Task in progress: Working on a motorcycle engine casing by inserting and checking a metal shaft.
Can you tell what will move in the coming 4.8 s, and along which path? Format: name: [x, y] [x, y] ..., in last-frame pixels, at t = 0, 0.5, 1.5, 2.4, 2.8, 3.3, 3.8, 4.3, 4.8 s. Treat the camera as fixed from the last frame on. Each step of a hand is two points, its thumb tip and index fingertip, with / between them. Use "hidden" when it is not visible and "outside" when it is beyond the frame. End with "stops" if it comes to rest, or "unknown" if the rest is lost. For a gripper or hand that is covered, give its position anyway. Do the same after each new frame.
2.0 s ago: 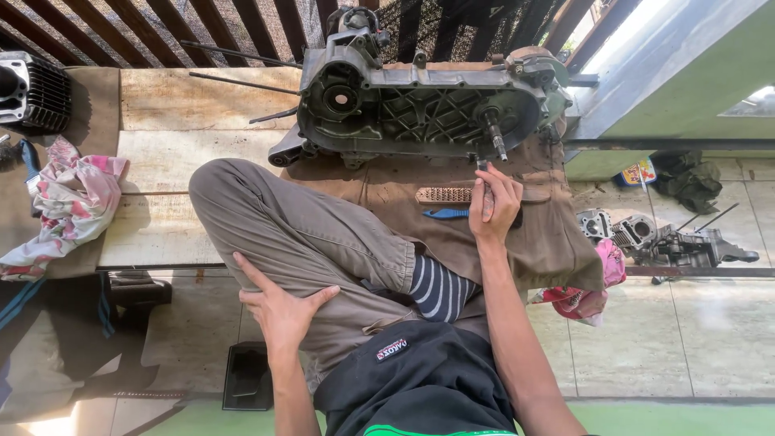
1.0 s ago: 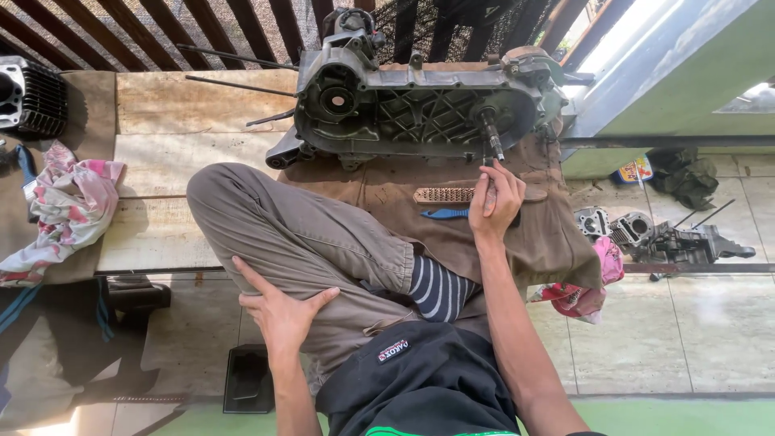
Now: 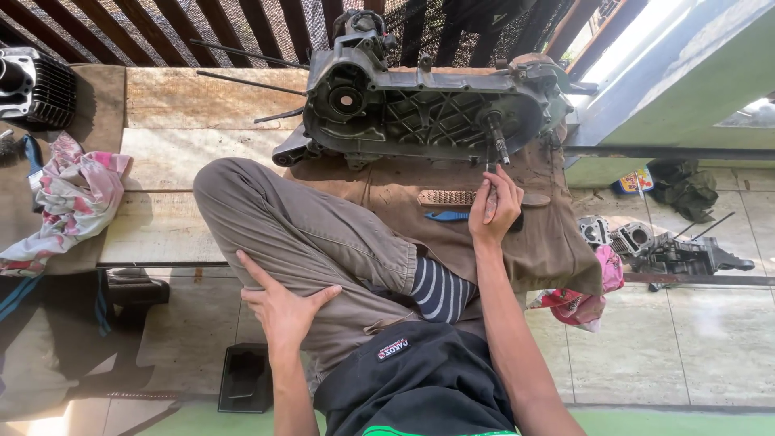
right hand: [489, 179]/[483, 173] [482, 178]/[478, 175] [477, 181]/[476, 174] [472, 179]/[477, 175] [474, 177]/[479, 173] [474, 178]/[477, 175] [479, 175]/[482, 172] stops

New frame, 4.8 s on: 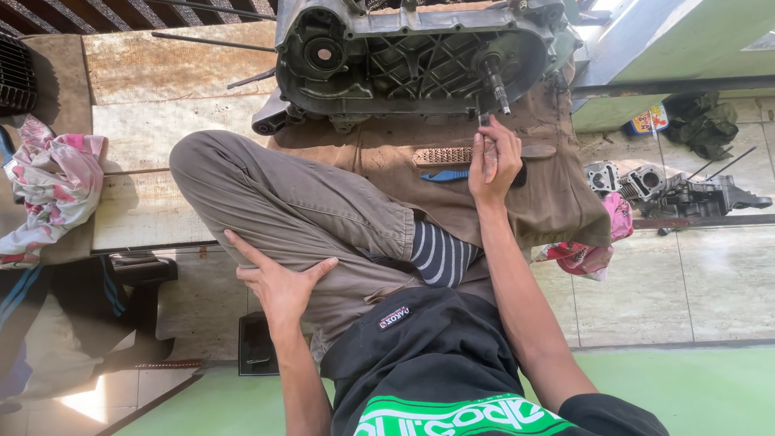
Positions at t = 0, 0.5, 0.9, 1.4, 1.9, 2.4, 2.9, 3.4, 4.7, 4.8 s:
small metal scraper blade: [486, 126] [502, 127] [500, 123] [500, 121] [507, 118] [505, 121] [514, 127] [494, 129] [502, 121] [500, 120]
right hand: [478, 129]/[478, 131] [494, 133]/[494, 131] [498, 127]/[498, 125] [495, 129]/[492, 124] [502, 128]/[499, 126] [491, 131]/[492, 141] [520, 126]/[509, 124] [492, 142]/[493, 153] [493, 138]/[500, 163] [494, 133]/[503, 160]

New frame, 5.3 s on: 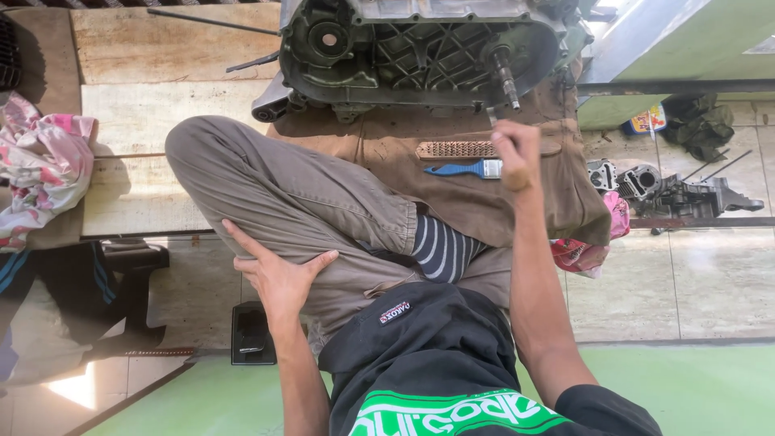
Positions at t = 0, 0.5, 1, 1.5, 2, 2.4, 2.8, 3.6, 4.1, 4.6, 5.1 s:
small metal scraper blade: [494, 121] [490, 119] [485, 120] [472, 122] [494, 121] [473, 121] [460, 124] [493, 121] [461, 125] [484, 120] [454, 123]
right hand: [492, 132]/[502, 156] [483, 137]/[499, 160] [470, 138]/[479, 159] [453, 142]/[467, 161] [469, 141]/[480, 162] [459, 143]/[466, 161] [456, 151]/[465, 166] [469, 144]/[481, 163] [456, 152]/[473, 171] [465, 146]/[477, 162] [424, 152]/[440, 168]

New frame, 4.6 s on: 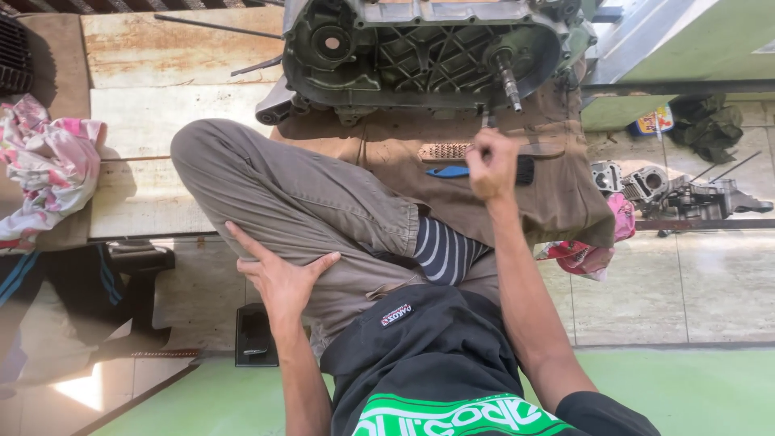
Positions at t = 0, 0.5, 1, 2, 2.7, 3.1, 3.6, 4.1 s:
small metal scraper blade: [487, 122] [457, 126] [434, 120] [453, 118] [458, 114] [452, 117] [450, 122] [456, 124]
right hand: [468, 148]/[480, 164] [427, 154]/[442, 170] [409, 151]/[427, 165] [440, 141]/[451, 160] [445, 143]/[461, 157] [446, 144]/[460, 159] [467, 128]/[476, 147] [463, 133]/[470, 153]

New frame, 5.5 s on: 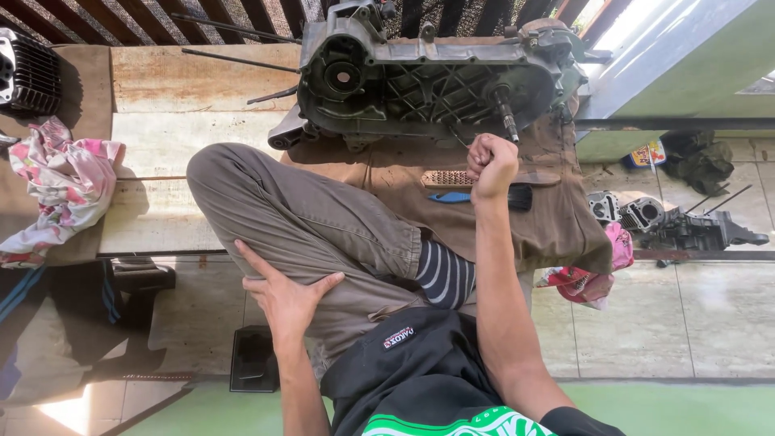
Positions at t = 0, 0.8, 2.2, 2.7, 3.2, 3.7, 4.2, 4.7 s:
small metal scraper blade: [464, 143] [458, 138] [462, 143] [463, 143] [449, 138] [454, 137] [453, 139] [459, 141]
right hand: [484, 136]/[486, 162] [466, 140]/[468, 163] [475, 153]/[471, 179] [480, 143]/[482, 168] [451, 144]/[452, 171] [455, 141]/[468, 173] [457, 143]/[462, 173] [455, 148]/[457, 177]

